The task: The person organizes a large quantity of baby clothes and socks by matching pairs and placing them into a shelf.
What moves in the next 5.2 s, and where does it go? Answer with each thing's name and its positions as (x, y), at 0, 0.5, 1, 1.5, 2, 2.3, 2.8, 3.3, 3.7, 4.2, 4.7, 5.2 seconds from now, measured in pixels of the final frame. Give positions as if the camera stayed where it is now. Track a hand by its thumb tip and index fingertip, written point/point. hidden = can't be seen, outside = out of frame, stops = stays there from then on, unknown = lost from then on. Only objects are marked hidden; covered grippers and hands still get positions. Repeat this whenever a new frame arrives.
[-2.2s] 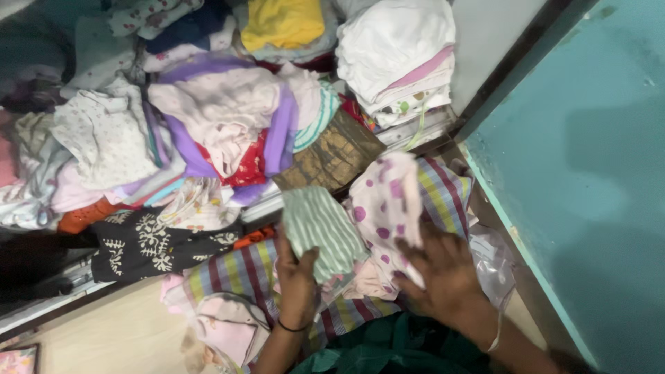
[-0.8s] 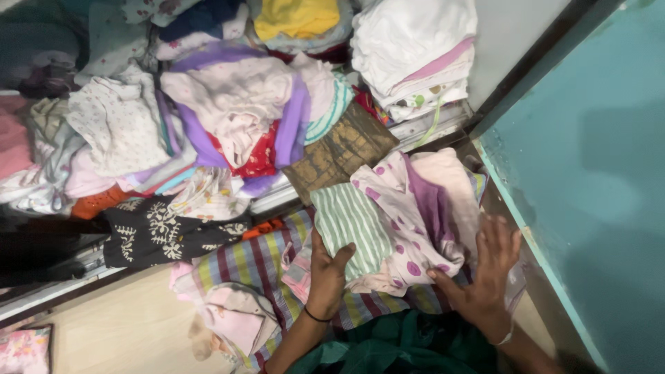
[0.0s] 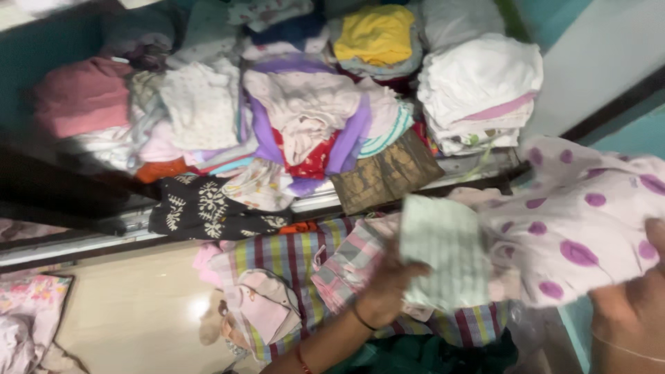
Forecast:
green and white striped garment: (443, 252) (456, 261) stops
purple polka dot garment: (577, 220) (384, 187) (346, 203) (365, 153) (372, 161) (366, 156) (324, 173) stops
yellow folded garment: (374, 35) (374, 35) (374, 35) (374, 35) (379, 42) (388, 32) (358, 159) (376, 166) (413, 133) (523, 39) (487, 12) (485, 8)
left hand: (424, 268)/(418, 229) (301, 217)/(350, 201) (321, 212)/(328, 210) (362, 145)/(332, 112) (381, 134)/(373, 114) (383, 124)/(377, 111) (356, 179)/(358, 163) (366, 189)/(366, 168) (399, 164)/(401, 148) (479, 63)/(474, 42) (479, 22)/outside (413, 83)/(407, 58)
right hand: (587, 261)/(632, 218) (438, 230)/(430, 224) (403, 206)/(402, 189) (392, 79)/(391, 59) (394, 53)/(387, 40) (402, 19)/(401, 10) (409, 203)/(385, 188) (434, 193)/(408, 178) (440, 163)/(427, 144) (474, 88)/(492, 73) (476, 7)/outside (470, 42)/(482, 35)

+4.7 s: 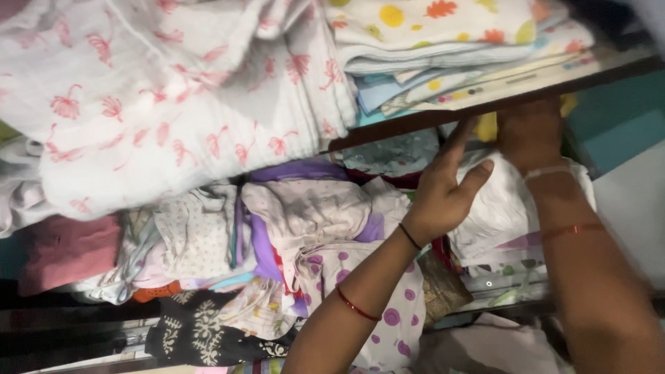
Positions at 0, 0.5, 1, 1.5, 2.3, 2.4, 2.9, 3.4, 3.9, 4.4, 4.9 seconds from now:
purple polka dot garment: (364, 296) (364, 296) (341, 327) (336, 325) outside outside (357, 314) (363, 323) (396, 157) (393, 161) (388, 148)
yellow folded garment: (509, 119) (507, 117) (493, 126) stops
left hand: (491, 166)/(475, 120) (412, 229)/(405, 197) (316, 332)/(295, 305) (333, 337)/(322, 317) outside/(330, 342) (323, 359)/(330, 326) (349, 362)/(325, 315) (358, 363)/(319, 298) (364, 163)/(342, 127) (375, 175)/(362, 153) (376, 280)/(370, 243)
right hand: (496, 112)/(502, 88) (491, 151)/(506, 139) (371, 306)/(371, 276) outside/(343, 360) outside/(391, 345) (399, 368)/(387, 325) (415, 329)/(411, 306) (414, 348)/(415, 298) (427, 150)/(431, 115) (413, 152)/(418, 147) (392, 256)/(389, 229)

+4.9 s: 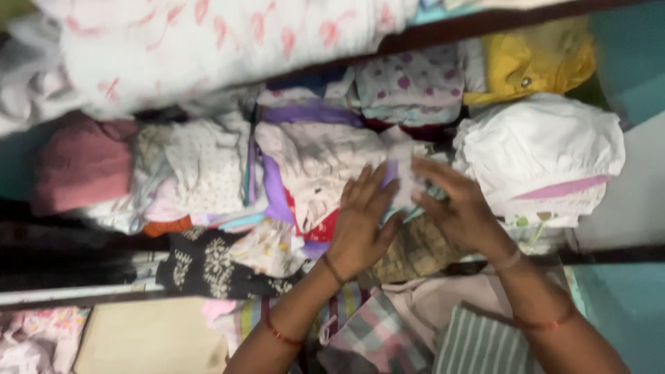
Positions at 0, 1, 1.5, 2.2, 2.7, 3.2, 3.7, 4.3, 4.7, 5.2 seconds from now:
beige sock with bear: (218, 363) (218, 363) (218, 363) (218, 363) (218, 363) (218, 363) (238, 365) outside (329, 371) outside
left hand: (396, 221)/(394, 183) outside/(336, 346) outside outside/(269, 371) outside outside outside outside outside outside
right hand: (416, 198)/(415, 170) outside/(353, 358) outside/(318, 372) outside/(324, 360) outside outside/(273, 372) outside outside outside/(325, 373) outside

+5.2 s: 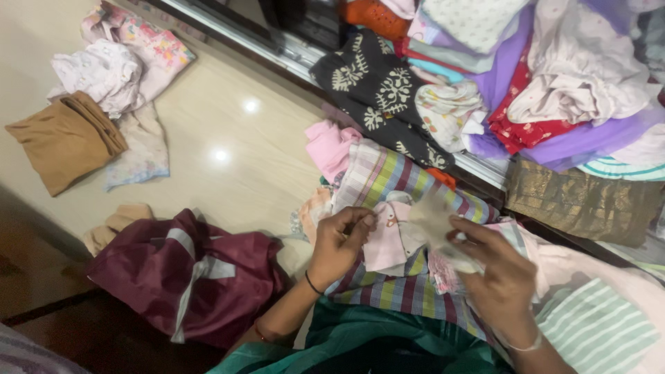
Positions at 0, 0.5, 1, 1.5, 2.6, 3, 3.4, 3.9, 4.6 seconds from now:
beige sock with bear: (434, 224) (385, 232) (396, 238) (389, 233) (391, 232) (394, 234) (394, 234) (397, 235) (390, 236)
small white and peach cloth: (315, 212) (315, 212) (315, 212) (315, 212) (315, 212) (305, 226) (290, 221) (270, 186) (328, 194)
small green floral cloth: (296, 221) (296, 221) (296, 221) (296, 221) hidden hidden (316, 214) (303, 169) (356, 198)
left hand: (368, 221)/(373, 218) (369, 235)/(368, 219) (335, 203)/(315, 179) (322, 204)/(321, 193) (274, 199)/(277, 197) (323, 241)/(309, 228) (302, 220)/(304, 214) (286, 190)/(300, 181) (324, 205)/(329, 189)
right hand: (451, 259)/(455, 242) (393, 276)/(386, 258) (399, 275)/(400, 254) (393, 268)/(395, 246) (394, 271)/(394, 249) (396, 271)/(396, 249) (397, 273)/(397, 253) (400, 274)/(400, 252) (408, 265)/(413, 237)

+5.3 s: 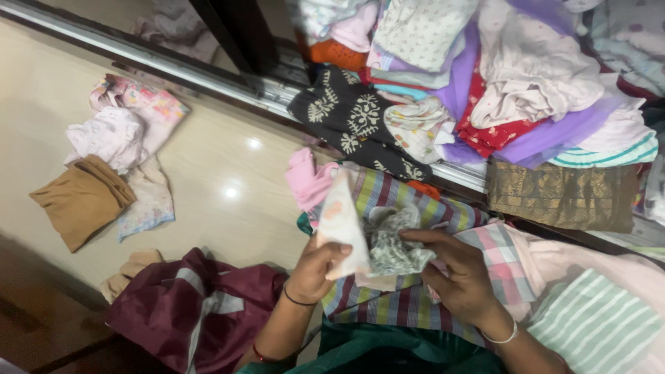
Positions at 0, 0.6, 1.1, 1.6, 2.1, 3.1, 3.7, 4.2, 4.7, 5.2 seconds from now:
small white and peach cloth: (341, 229) (306, 210) (295, 213) (280, 220) (274, 220) (305, 244) stops
small green floral cloth: (395, 241) (491, 269) (482, 182) (485, 160) (492, 158) (506, 153) stops
left hand: (349, 252)/(360, 220) (310, 210)/(323, 206) (295, 213)/(307, 208) (279, 223)/(290, 218) (276, 219)/(288, 213) (332, 277)/(336, 274) (388, 232)/(381, 198) (419, 239)/(411, 202) (416, 241)/(411, 199) (435, 268)/(435, 226)
right hand: (421, 270)/(414, 258) (489, 252)/(493, 228) (512, 191)/(509, 170) (447, 181)/(465, 166) (473, 155)/(494, 148) (468, 202)/(476, 187) (474, 267)/(487, 238) (470, 290)/(488, 264) (531, 343)/(560, 320) (494, 335)/(515, 301)

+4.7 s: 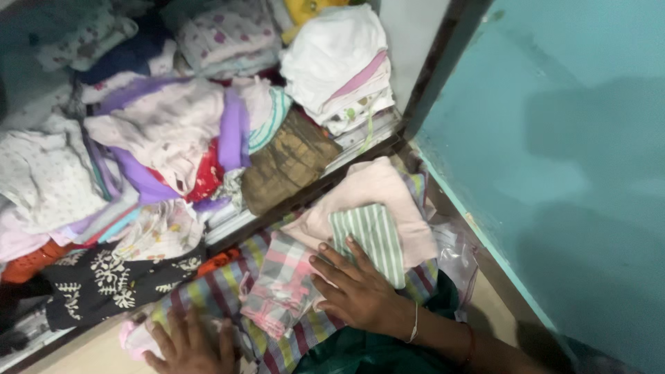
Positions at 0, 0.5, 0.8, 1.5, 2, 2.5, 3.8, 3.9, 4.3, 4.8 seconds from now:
orange dress with brown-gold border: (289, 160) (289, 160) (289, 160) (289, 160) (289, 160) (264, 172) (260, 273) (265, 292) (249, 325) (281, 302)
left hand: (228, 323)/(189, 305) (257, 324)/(222, 302) (281, 322)/(252, 299) (273, 324)/(251, 296) (257, 276)/(235, 245) (253, 282)/(235, 253) (222, 287)/(248, 252) (217, 296)/(246, 260) (212, 307)/(244, 272) (192, 305)/(227, 277)
right hand: (320, 313)/(314, 282) (315, 325)/(301, 292) (320, 314)/(308, 281) (311, 287)/(295, 258) (308, 175)/(311, 165) (282, 165)/(278, 159) (316, 303)/(291, 273) (314, 344)/(285, 325) (270, 319)/(253, 279) (300, 270)/(283, 238)

